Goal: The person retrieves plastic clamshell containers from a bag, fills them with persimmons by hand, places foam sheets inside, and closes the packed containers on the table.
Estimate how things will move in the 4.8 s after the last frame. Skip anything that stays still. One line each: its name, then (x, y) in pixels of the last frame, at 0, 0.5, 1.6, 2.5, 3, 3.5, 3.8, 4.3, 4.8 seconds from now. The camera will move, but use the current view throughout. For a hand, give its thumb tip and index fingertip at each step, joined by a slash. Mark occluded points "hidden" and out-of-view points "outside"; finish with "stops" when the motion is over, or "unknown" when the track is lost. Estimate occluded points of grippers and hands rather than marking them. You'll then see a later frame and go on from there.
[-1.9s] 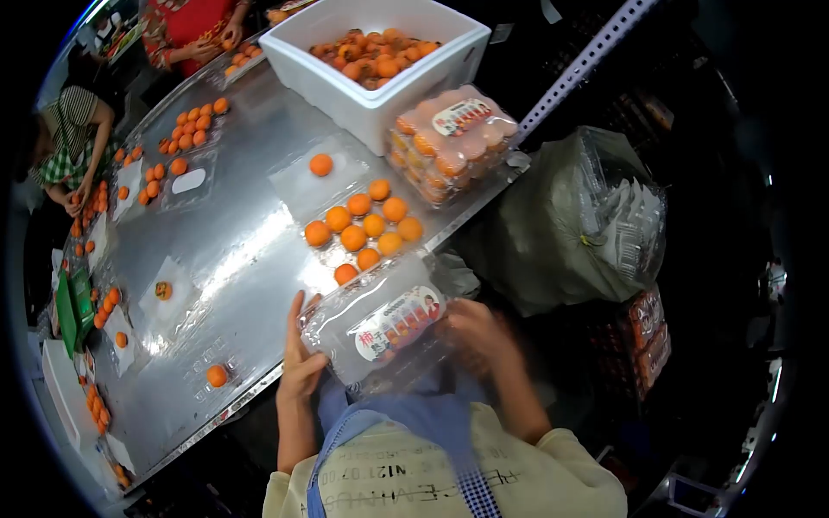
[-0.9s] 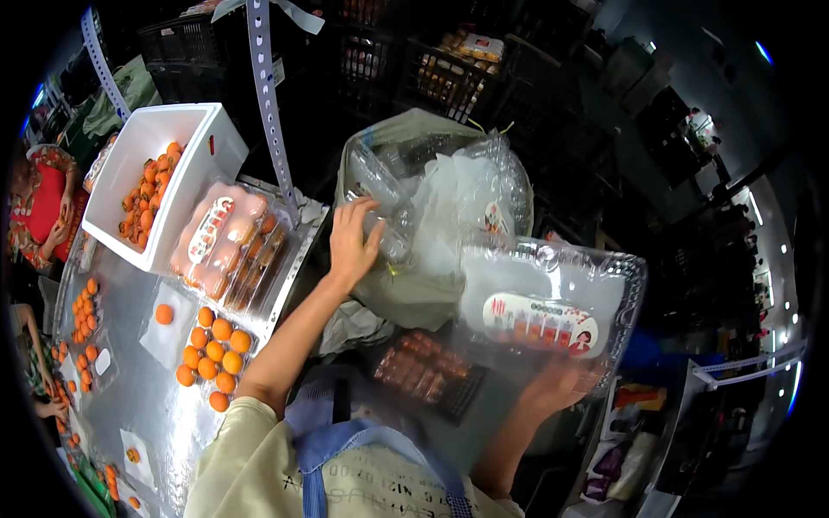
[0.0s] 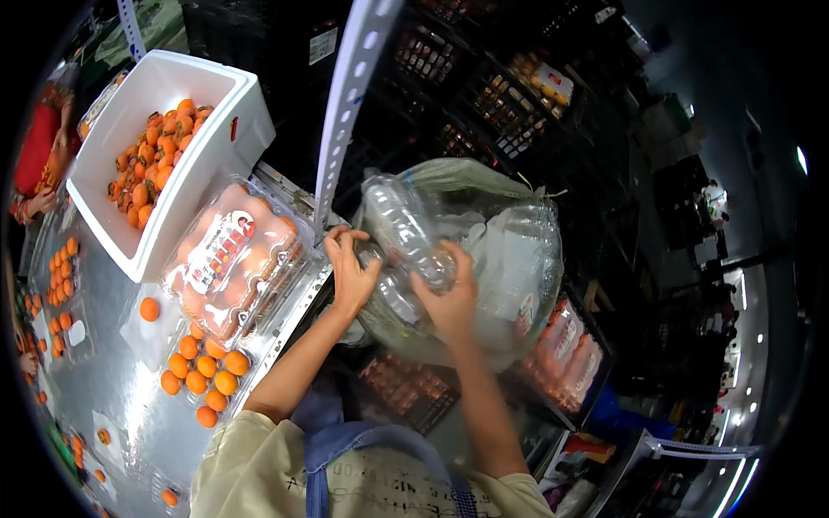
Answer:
labeled clamshell filled with persimmons: (231, 256) (231, 256) (231, 256) (231, 256) (226, 256) (246, 249) (209, 325) (161, 443) (163, 436)
left hand: (374, 260)/(362, 236) (368, 220)/(365, 212) (394, 238)/(387, 224) (238, 358)/(222, 349) (203, 333)/(165, 307) (196, 309)/(175, 292) (166, 393)/(142, 368) (153, 474)/(144, 462) (153, 460)/(147, 454)
right hand: (410, 281)/(439, 244) (432, 263)/(459, 224) (397, 267)/(410, 250) (373, 389)/(369, 383) (303, 338)/(308, 318) (283, 242)/(311, 221) (244, 329)/(252, 295) (186, 445)/(179, 420) (172, 473)/(156, 464)

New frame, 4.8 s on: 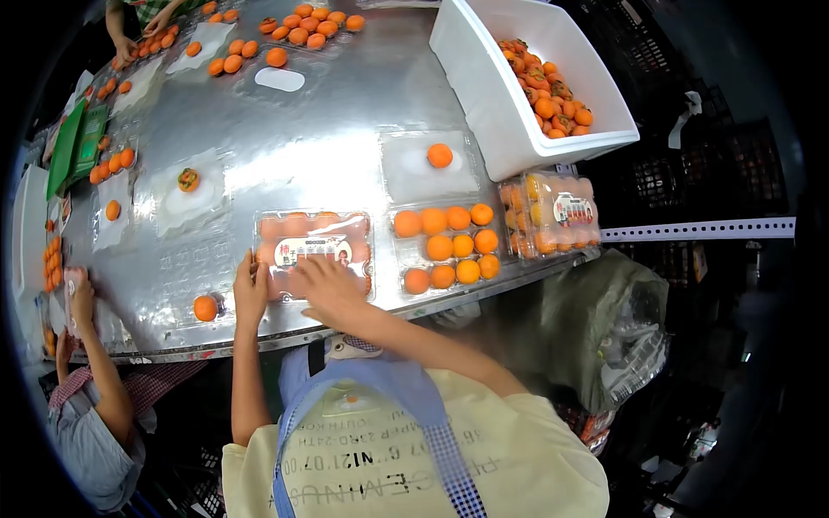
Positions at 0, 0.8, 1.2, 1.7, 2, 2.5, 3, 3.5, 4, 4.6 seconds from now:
labeled clamshell filled with persimmons: (313, 255) (316, 252) (317, 251) (313, 251) (301, 258) (305, 249) (301, 244) (312, 229) (319, 234) (322, 238)
white foam sheet: hidden hidden hidden (300, 262) (300, 262) (293, 255) (309, 190) (308, 166) stops
left hand: (264, 264)/(252, 252) (264, 304)/(263, 295) (272, 298)/(267, 295) (271, 300)/(265, 298) (271, 300)/(244, 284) (293, 294)/(289, 273) (295, 194)/(289, 184) (266, 169)/(228, 150) (274, 175)/(276, 181) (274, 184)/(274, 193)
right hand: (307, 301)/(298, 276) (259, 298)/(257, 285) (257, 305)/(254, 288) (252, 283)/(233, 268) (260, 233)/(251, 219) (310, 201)/(307, 183) (306, 195)/(309, 169) (333, 128)/(333, 116) (329, 116)/(325, 93) (338, 298)/(326, 271)

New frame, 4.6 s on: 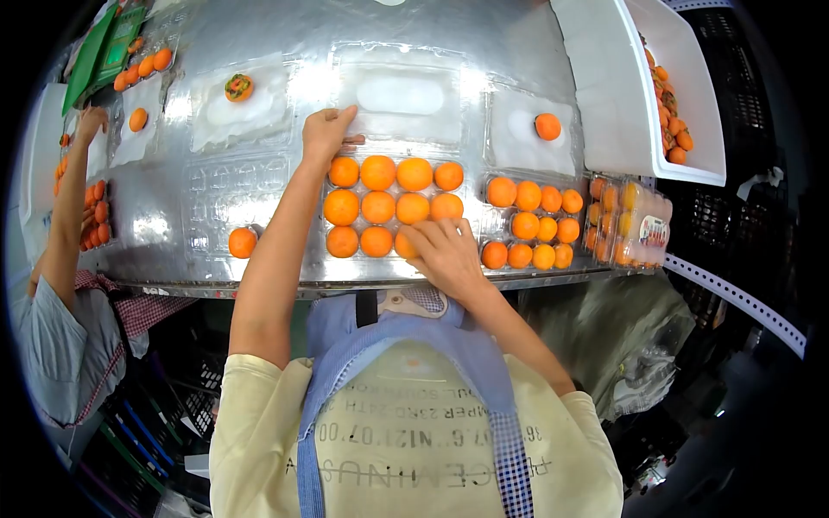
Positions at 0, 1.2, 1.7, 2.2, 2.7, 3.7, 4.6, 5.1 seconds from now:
yellow-orange persimmon: (408, 243) (534, 282) (533, 254) (531, 223) (505, 254) hidden (517, 199) (496, 190)
orange persimmon: (501, 192) (501, 192) (499, 192) (518, 198) (507, 215) (410, 241) stops
right hand: (415, 261)/(410, 231) (540, 274)/(538, 260) (508, 215)/(520, 189) (520, 217)/(525, 188) (539, 223)/(502, 216) (415, 250)/(422, 239) (513, 219)/(533, 186) (501, 211)/(502, 180)

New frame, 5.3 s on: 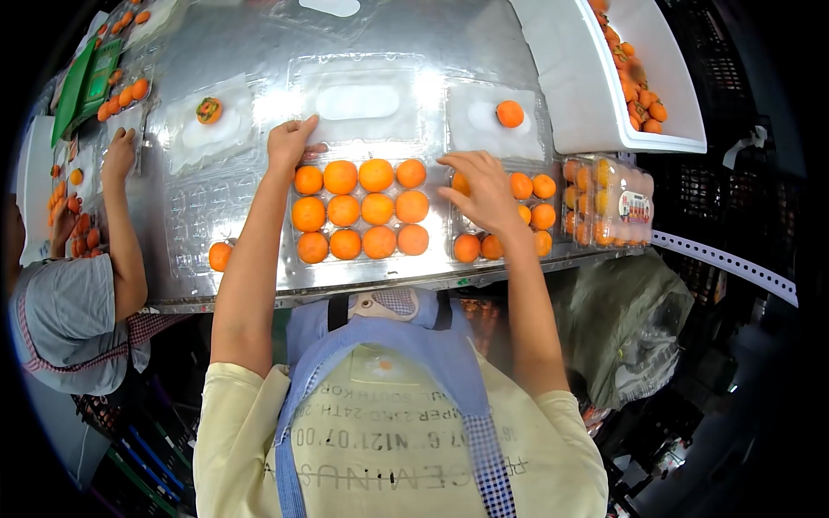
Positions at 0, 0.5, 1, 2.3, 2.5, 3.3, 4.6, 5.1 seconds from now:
labeled clamshell filled with persimmons: (360, 179) (360, 178) (359, 177) (360, 176) (359, 179) (359, 176) (361, 219) (360, 214)
left hand: (316, 118)/(312, 127) (316, 116)/(312, 127) (317, 116)/(312, 125) (316, 117)/(313, 128) (315, 117)/(312, 128) (316, 117)/(313, 127) (277, 231)/(295, 201) (327, 260)/(333, 259)
right hand: (444, 192)/(446, 164) (408, 183)/(419, 162) (370, 190)/(374, 159) (312, 230)/(296, 207) (311, 224)/(296, 210) (341, 194)/(335, 172) (427, 269)/(416, 240) (427, 271)/(410, 252)

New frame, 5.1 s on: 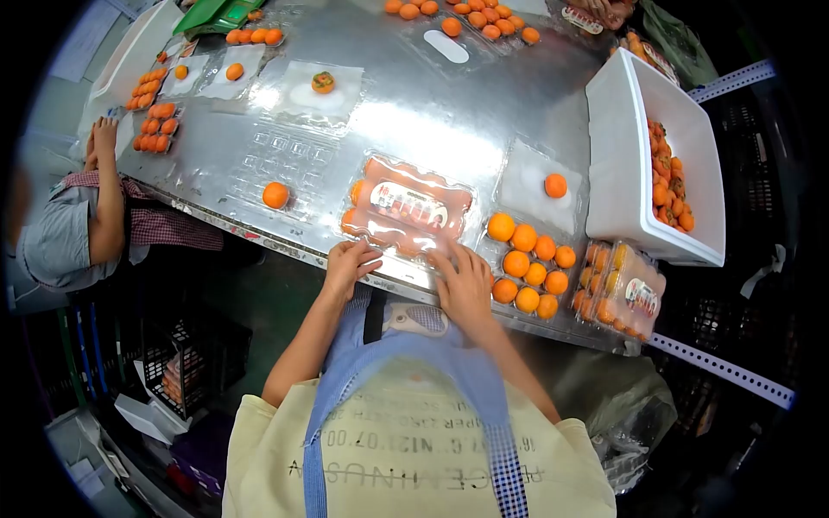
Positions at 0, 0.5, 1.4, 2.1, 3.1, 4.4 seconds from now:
labeled clamshell filled with persimmons: (407, 211) (408, 208) (413, 204) (417, 202) (448, 184) (260, 161)
open clear clamshell with two persimmons: (302, 129) (302, 129) (302, 129) (302, 129) (351, 134) (373, 125)
left hand: (362, 239)/(366, 244) (364, 226)/(369, 232) (369, 234)/(377, 235) (346, 230)/(356, 236) (290, 157)/(291, 143) (227, 176)/(227, 176)
right hand: (442, 279)/(435, 253) (438, 271)/(458, 243) (427, 251)/(424, 250) (431, 245)/(430, 250) (479, 195)/(482, 184) (351, 196)/(348, 190)

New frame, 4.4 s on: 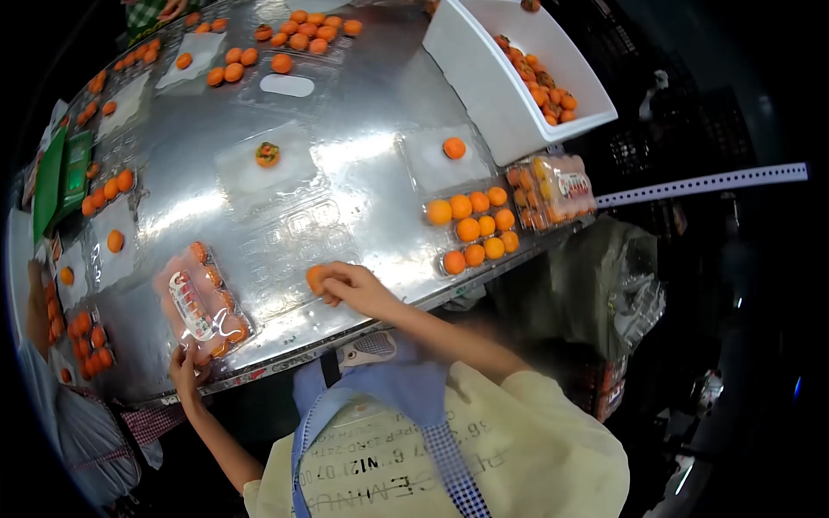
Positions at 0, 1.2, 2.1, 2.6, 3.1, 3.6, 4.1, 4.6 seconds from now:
labeled clamshell filled with persimmons: (561, 189) (565, 191) (475, 215) (404, 241) (522, 222) (575, 191) stops
left hand: (190, 342)/(185, 341) (556, 201)/(537, 200) (424, 255)/(428, 249) (378, 303)/(371, 292) (504, 256)/(473, 224) (559, 204)/(541, 178) (560, 226)/(546, 184) (551, 225)/(545, 190)
right hand: (324, 283)/(314, 279) (593, 199)/(593, 198) (524, 230)/(523, 193) (475, 239)/(473, 209) (541, 268)/(535, 238) (577, 220)/(581, 201) (572, 220)/(572, 204) (573, 221)/(572, 205)

